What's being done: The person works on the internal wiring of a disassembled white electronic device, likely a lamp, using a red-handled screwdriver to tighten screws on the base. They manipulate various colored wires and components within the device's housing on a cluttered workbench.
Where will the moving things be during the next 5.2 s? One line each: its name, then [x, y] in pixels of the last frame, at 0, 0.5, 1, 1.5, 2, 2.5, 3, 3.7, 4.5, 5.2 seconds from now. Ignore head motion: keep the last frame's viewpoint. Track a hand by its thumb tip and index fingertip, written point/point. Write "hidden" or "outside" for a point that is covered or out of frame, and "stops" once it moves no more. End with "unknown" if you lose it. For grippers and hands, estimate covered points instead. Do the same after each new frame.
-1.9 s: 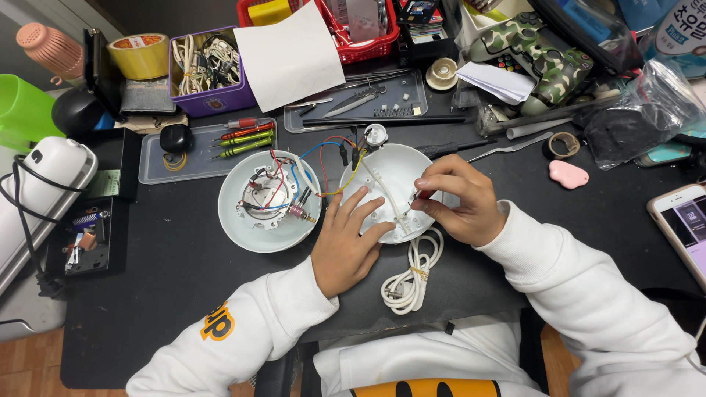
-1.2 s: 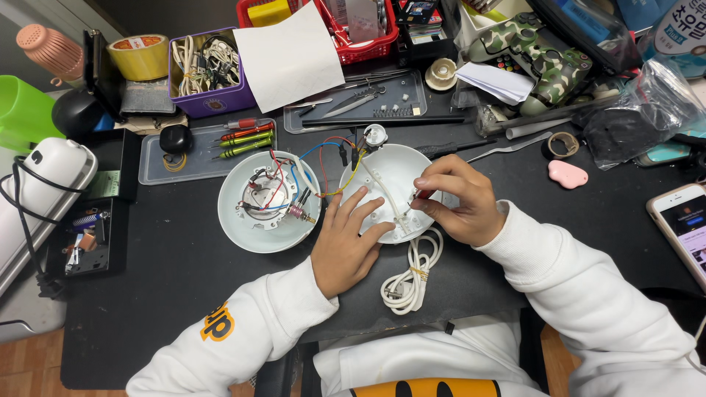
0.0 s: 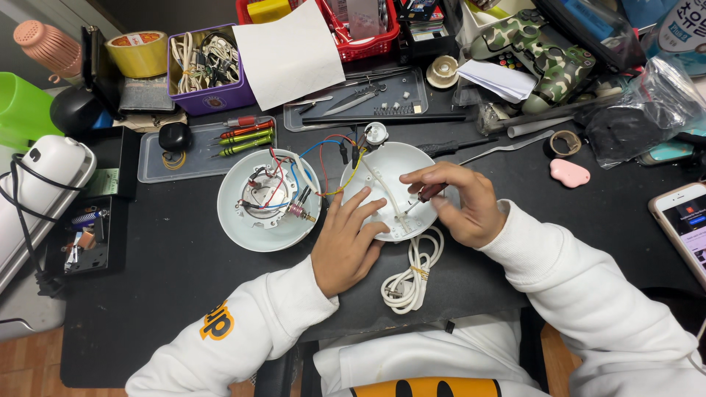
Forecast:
right hand: [430, 196]/[423, 180] [419, 195]/[427, 163] [420, 198]/[425, 179] [425, 191]/[426, 171] [419, 200]/[426, 187] [420, 195]/[422, 184] [430, 196]/[423, 185] [419, 198]/[421, 179] [426, 201]/[422, 181] [420, 197]/[425, 174]

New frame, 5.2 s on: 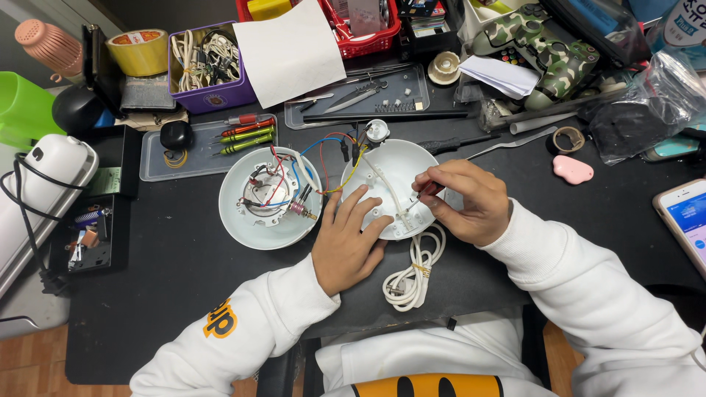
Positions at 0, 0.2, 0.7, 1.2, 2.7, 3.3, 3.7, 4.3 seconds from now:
right hand: [421, 194]/[426, 171] [422, 195]/[425, 170] [428, 192]/[425, 169] [435, 190]/[429, 170] [428, 194]/[426, 174] [426, 191]/[429, 168] [422, 199]/[430, 174] [430, 195]/[427, 168]

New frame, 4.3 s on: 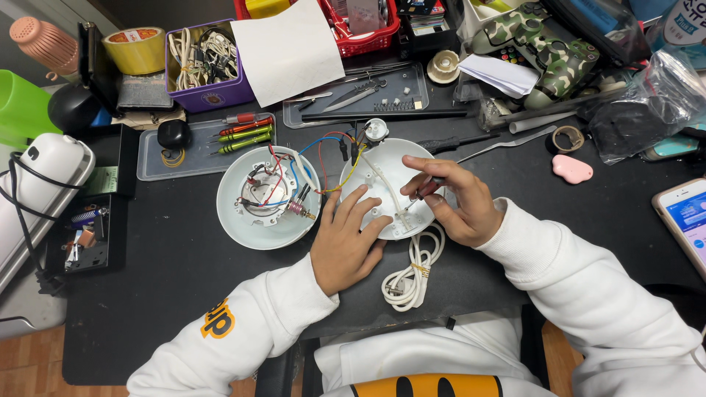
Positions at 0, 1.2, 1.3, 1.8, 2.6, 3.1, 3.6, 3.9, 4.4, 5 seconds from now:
red-handled screwdriver: [424, 191] [417, 196] [418, 194] [420, 191] [422, 189] [443, 189] [442, 227] [435, 201] stops
right hand: [429, 195]/[426, 168] [414, 205]/[421, 182] [414, 201]/[422, 181] [424, 196]/[427, 173] [425, 195]/[431, 170] [441, 198]/[445, 185] [418, 230]/[411, 220] [401, 203]/[408, 201] [421, 211]/[417, 202] [425, 210]/[419, 205]

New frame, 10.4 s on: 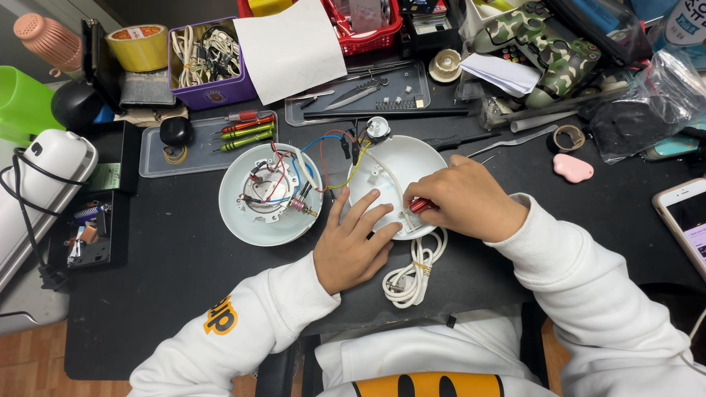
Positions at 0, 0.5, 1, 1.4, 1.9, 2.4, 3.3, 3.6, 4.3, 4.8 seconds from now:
red-handled screwdriver: [437, 194] [435, 188] [426, 219] [422, 229] [422, 228] [425, 226] [474, 214] [480, 190] [441, 186] [438, 191]
left hand: [391, 240]/[400, 226] [393, 245]/[397, 223] [384, 238]/[384, 226] [379, 235]/[380, 231] [378, 242]/[375, 241] [381, 252]/[377, 255] [392, 246]/[391, 243] stops
right hand: [425, 209]/[409, 196] [414, 198]/[411, 189] [389, 223]/[387, 220] [383, 236]/[384, 235] [382, 239]/[389, 236] [385, 238]/[395, 234] [451, 214]/[447, 211] [482, 206]/[455, 185] [432, 199]/[420, 172] [423, 211]/[415, 172]

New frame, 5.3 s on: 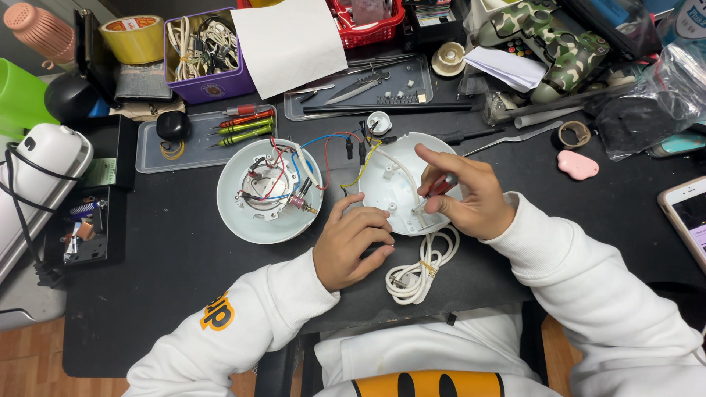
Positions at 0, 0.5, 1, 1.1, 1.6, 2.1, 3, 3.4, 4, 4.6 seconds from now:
red-handled screwdriver: [439, 189] [438, 191] [433, 193] [433, 192] [432, 192] [431, 198] [429, 193] [428, 201] [429, 187] [431, 196]
right hand: [423, 208]/[419, 152] [419, 209]/[415, 150] [415, 212]/[408, 158] [416, 210]/[408, 159] [424, 202]/[410, 162] [416, 213]/[416, 187] [431, 193]/[420, 179] [420, 207]/[420, 194] [426, 187]/[421, 164] [419, 203]/[425, 185]

